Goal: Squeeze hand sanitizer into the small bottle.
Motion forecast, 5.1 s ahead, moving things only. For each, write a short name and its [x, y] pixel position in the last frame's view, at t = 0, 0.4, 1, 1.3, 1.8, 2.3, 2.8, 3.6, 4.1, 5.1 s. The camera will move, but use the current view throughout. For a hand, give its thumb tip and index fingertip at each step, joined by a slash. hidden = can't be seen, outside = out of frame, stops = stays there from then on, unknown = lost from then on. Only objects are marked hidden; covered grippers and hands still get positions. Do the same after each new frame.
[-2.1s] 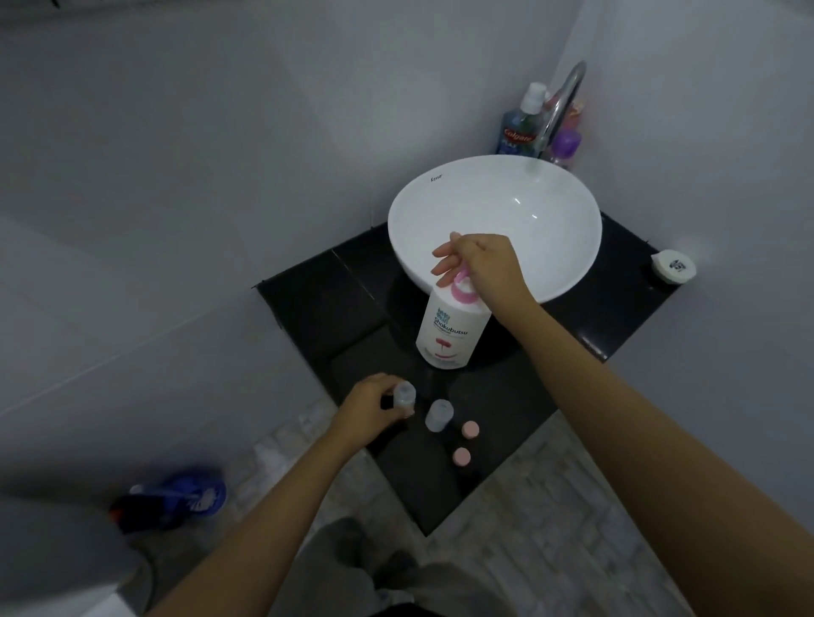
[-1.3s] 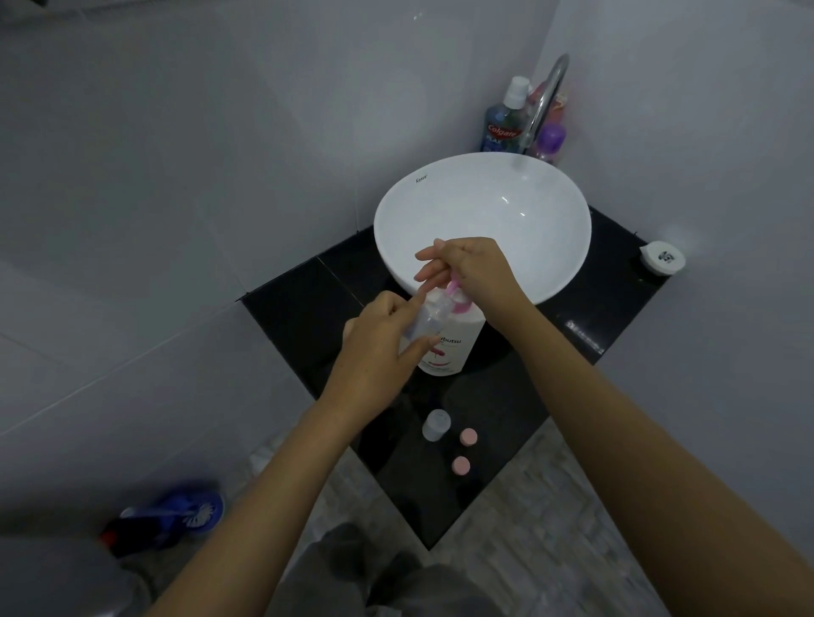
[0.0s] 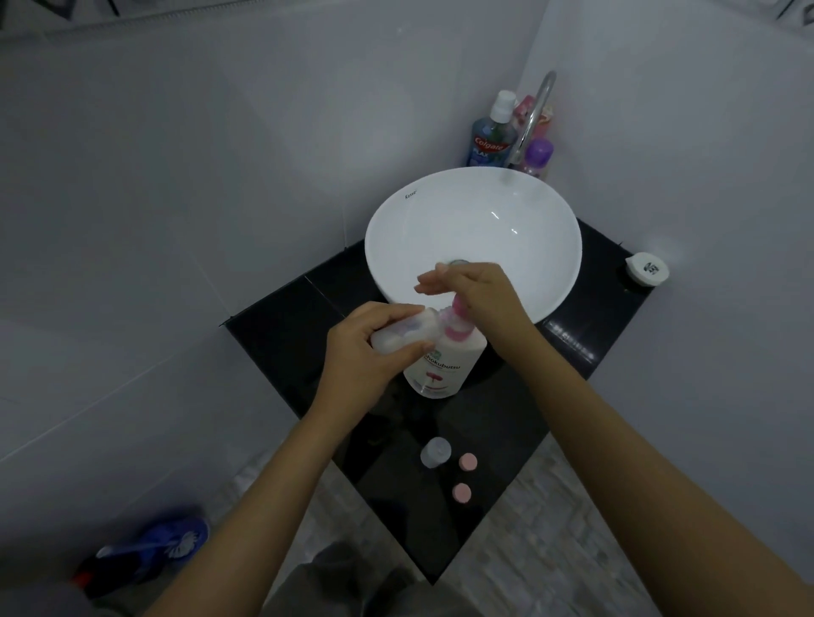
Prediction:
right hand: [440, 265]/[421, 279] [441, 284]/[417, 293] [444, 277]/[424, 287] [448, 284]/[423, 288] [451, 273]/[423, 283] [448, 276]/[422, 284] [452, 274]/[429, 283] [455, 281]/[427, 298] [457, 284]/[430, 296] [459, 275]/[430, 291]

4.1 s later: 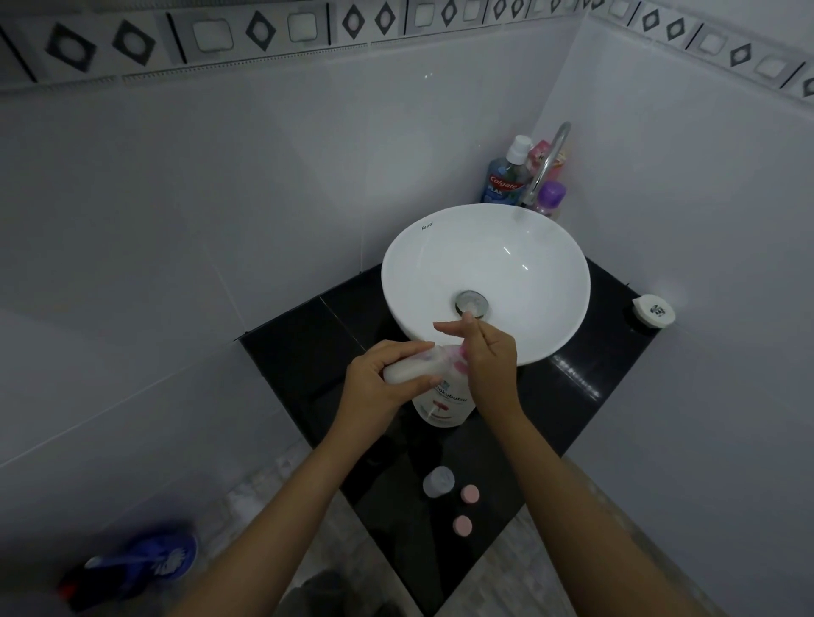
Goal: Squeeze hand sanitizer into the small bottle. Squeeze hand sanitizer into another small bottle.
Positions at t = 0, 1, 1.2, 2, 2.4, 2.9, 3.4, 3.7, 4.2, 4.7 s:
small clear plastic bottle: [417, 366] [418, 362] [416, 363] [414, 365] [419, 366] [420, 358] [399, 438] [401, 466] [401, 479] hidden
left hand: [435, 378]/[429, 344] [437, 373]/[432, 338] [436, 375]/[429, 341] [429, 375]/[427, 338] [434, 379]/[432, 341] [436, 370]/[431, 333] [410, 455]/[410, 425] [411, 484]/[409, 458] [410, 497]/[408, 467] [455, 503]/[448, 445]

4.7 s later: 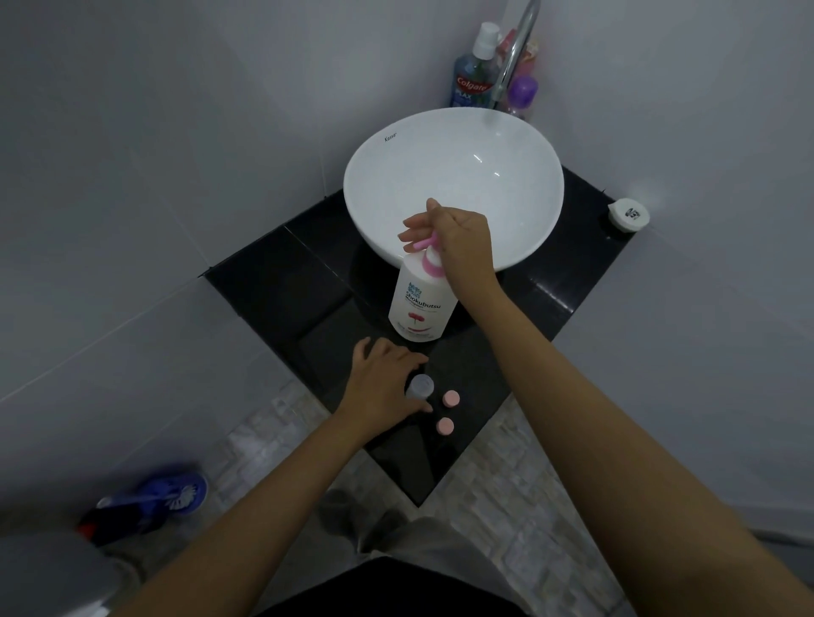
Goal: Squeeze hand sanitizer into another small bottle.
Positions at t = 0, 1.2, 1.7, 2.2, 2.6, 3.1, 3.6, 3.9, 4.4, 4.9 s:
small clear plastic bottle: [420, 388] [381, 268] [383, 264] [383, 261] [382, 249] [381, 262] stops
left hand: [435, 404]/[425, 354] [399, 273]/[386, 244] [402, 268]/[392, 236] [403, 269]/[400, 235] [404, 256]/[402, 221] [402, 269]/[401, 237] [399, 264]/[398, 233] [400, 263]/[398, 229] [400, 268]/[400, 237] [402, 266]/[402, 236]
right hand: [432, 206]/[408, 231] [431, 205]/[407, 229] [426, 199]/[409, 207] [429, 212]/[402, 235] [428, 189]/[409, 212] [430, 213]/[403, 231] [439, 212]/[410, 230] [433, 196]/[415, 215] [432, 206]/[408, 232] [432, 210]/[409, 234]

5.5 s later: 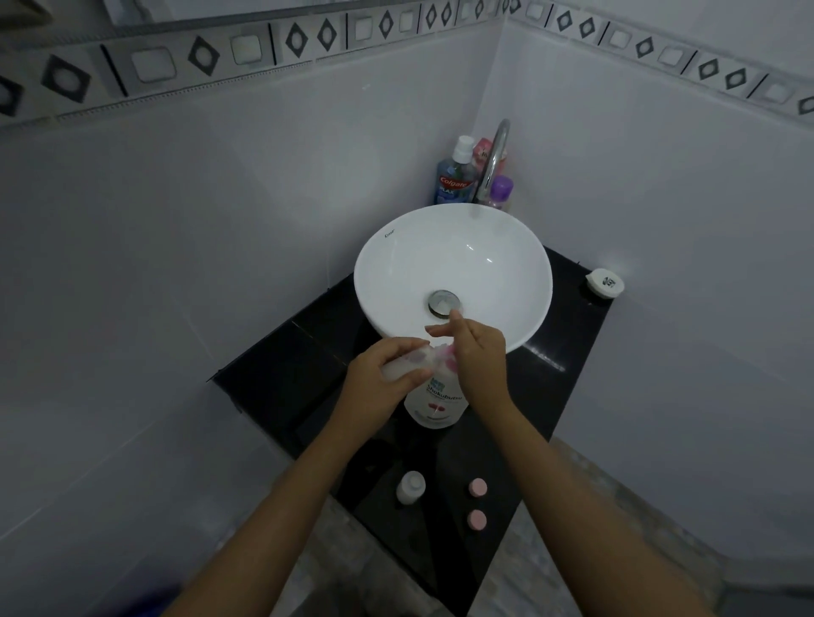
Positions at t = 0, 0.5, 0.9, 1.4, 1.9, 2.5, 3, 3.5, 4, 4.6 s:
small clear plastic bottle: [412, 363] [408, 360] [411, 351] [409, 353] [410, 357] [425, 368] [419, 363] [409, 375] [415, 397] [445, 435]
left hand: [430, 365]/[427, 341] [432, 364]/[427, 343] [436, 356]/[431, 333] [433, 358]/[430, 335] [435, 363]/[430, 341] [443, 383]/[433, 356] [437, 372]/[424, 344] [425, 380]/[412, 350] [433, 402]/[421, 372] [459, 440]/[449, 403]
right hand: [456, 313]/[430, 329] [461, 309]/[433, 323] [461, 299]/[436, 316] [456, 302]/[434, 318] [455, 312]/[430, 328] [458, 302]/[436, 322] [458, 303]/[436, 322] [458, 300]/[442, 309] [465, 304]/[450, 317] [484, 308]/[470, 330]

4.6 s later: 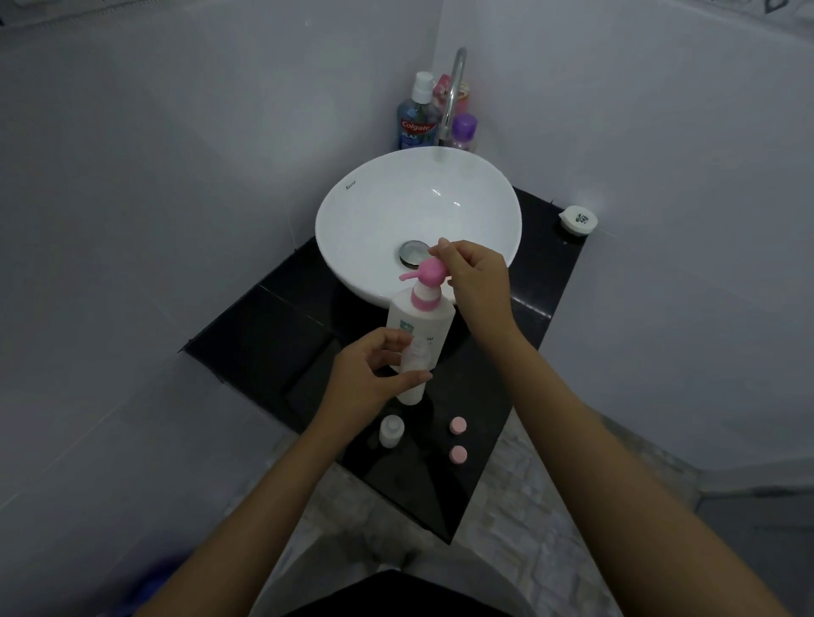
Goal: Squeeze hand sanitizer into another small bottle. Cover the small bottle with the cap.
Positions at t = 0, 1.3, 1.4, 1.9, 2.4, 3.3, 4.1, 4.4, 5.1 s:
small clear plastic bottle: [413, 373] [420, 430] [431, 433] [464, 451] [467, 450] [464, 440] [472, 444] [474, 438] [478, 421]
small pink cap: [458, 425] [463, 385] [469, 384] [480, 408] [488, 413] [497, 417] [505, 420] [510, 419] [506, 400]
left hand: [427, 375]/[416, 342] [412, 413]/[414, 382] [423, 415]/[424, 383] [448, 418]/[450, 395] [451, 415]/[453, 393] [446, 410]/[447, 387] [453, 409]/[454, 389] [457, 407]/[456, 387] [460, 405]/[457, 382]
right hand: [444, 242]/[433, 268] [459, 387]/[457, 369] [467, 390]/[462, 363] [473, 407]/[467, 384] [484, 400]/[478, 396] [483, 418]/[479, 394] [492, 396]/[484, 405] [491, 401]/[484, 404] [485, 398]/[474, 390]

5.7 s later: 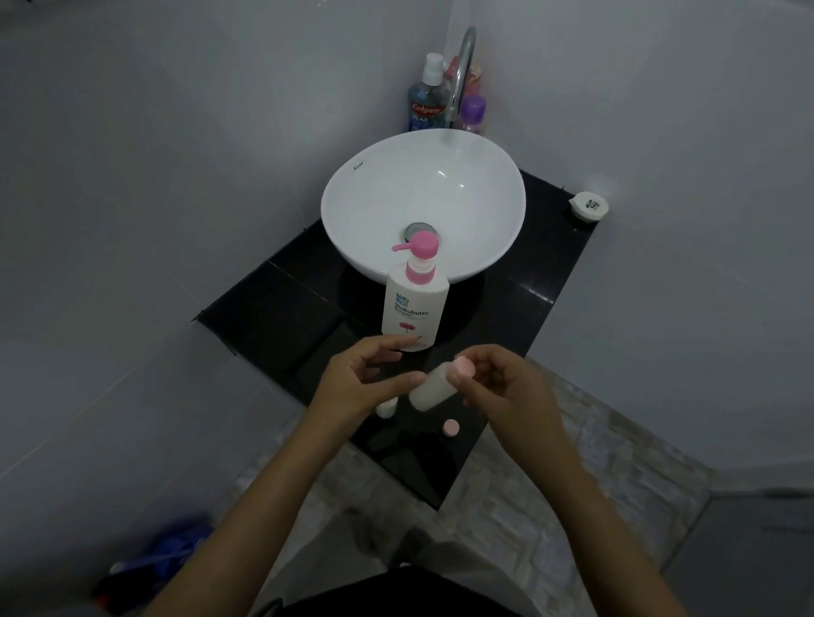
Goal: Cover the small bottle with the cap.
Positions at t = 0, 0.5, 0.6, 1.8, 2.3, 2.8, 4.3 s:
small clear plastic bottle: [387, 407] [387, 407] [387, 407] [369, 391] [375, 389] [403, 389] [410, 382]
small clear plastic bottle: [435, 388] [413, 408] stops
small pink cap: [462, 369] [421, 398] stops
small pink cap: [450, 427] hidden hidden [450, 427] [448, 362] [448, 366] [459, 365]
left hand: [418, 376]/[417, 339] [366, 399]/[366, 374] [365, 402]/[363, 377] [373, 402]/[366, 371] [383, 389]/[382, 357] [414, 391]/[423, 363] [425, 383]/[436, 353]
right hand: [452, 374]/[452, 363] [422, 400]/[421, 390] [421, 401]/[419, 389] [444, 424]/[448, 415] [451, 365]/[449, 355] [454, 376]/[443, 352] [468, 355]/[460, 353]

